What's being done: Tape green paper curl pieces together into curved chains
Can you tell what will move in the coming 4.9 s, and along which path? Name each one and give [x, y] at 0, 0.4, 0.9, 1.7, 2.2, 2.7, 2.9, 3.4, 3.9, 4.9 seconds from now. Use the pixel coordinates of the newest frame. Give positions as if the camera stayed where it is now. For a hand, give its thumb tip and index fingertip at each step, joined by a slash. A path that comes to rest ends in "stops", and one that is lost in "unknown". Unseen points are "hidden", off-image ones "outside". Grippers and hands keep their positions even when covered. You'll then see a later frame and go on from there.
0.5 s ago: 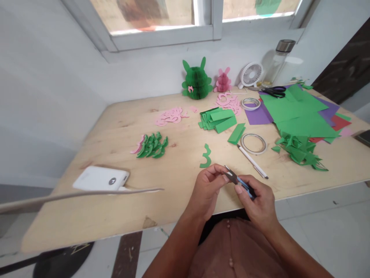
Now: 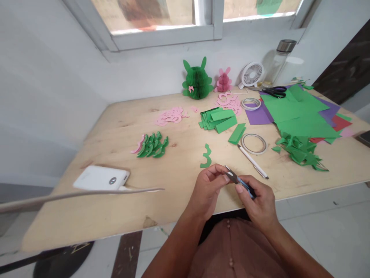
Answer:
blue and black thread snips: [240, 182] [241, 182] [240, 181] [240, 181] [240, 182] [241, 182] [241, 182] [241, 182] [240, 181] [265, 158]
small piece of white tape: hidden hidden hidden hidden [226, 171] [229, 171] [229, 171] [229, 171] [228, 172] [219, 173]
left hand: [233, 177]/[229, 176] [233, 176]/[229, 176] [233, 176]/[229, 176] [232, 176]/[228, 175] [233, 178]/[229, 176] [234, 178]/[228, 177] [234, 177]/[229, 177] [233, 177]/[229, 176] [232, 177]/[228, 175] [221, 176]/[217, 177]
right hand: [236, 186]/[234, 185] [236, 185]/[233, 184] [235, 185]/[232, 184] [235, 184]/[231, 185] [237, 184]/[233, 186] [237, 184]/[233, 186] [236, 184]/[234, 186] [236, 184]/[234, 185] [235, 185]/[234, 184] [261, 160]/[268, 158]

